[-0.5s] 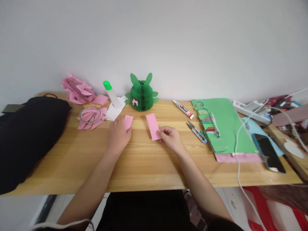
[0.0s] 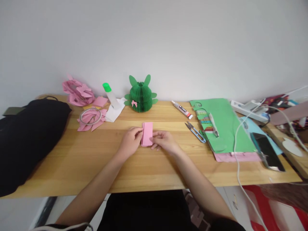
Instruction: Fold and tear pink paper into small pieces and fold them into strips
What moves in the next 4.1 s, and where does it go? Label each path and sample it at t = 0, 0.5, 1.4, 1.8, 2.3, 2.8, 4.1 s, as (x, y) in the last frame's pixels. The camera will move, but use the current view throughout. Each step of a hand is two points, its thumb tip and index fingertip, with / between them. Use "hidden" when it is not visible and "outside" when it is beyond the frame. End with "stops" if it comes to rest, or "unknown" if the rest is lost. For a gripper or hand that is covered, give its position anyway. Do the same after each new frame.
stack of folded pink paper strips: (144, 135) (145, 134) (144, 138) (145, 136) (147, 132) (149, 135) (151, 145)
left hand: (141, 132)/(145, 131) (142, 136)/(144, 130) (141, 131)/(142, 126) (141, 129)/(140, 126) (150, 136)/(150, 130) (147, 139)/(145, 123) (165, 150)/(161, 150)
right hand: (147, 140)/(149, 138) (153, 131)/(153, 129) (147, 138)/(149, 127) (148, 139)/(150, 129) (149, 139)/(148, 134) (144, 142)/(146, 130) (144, 151)/(138, 145)

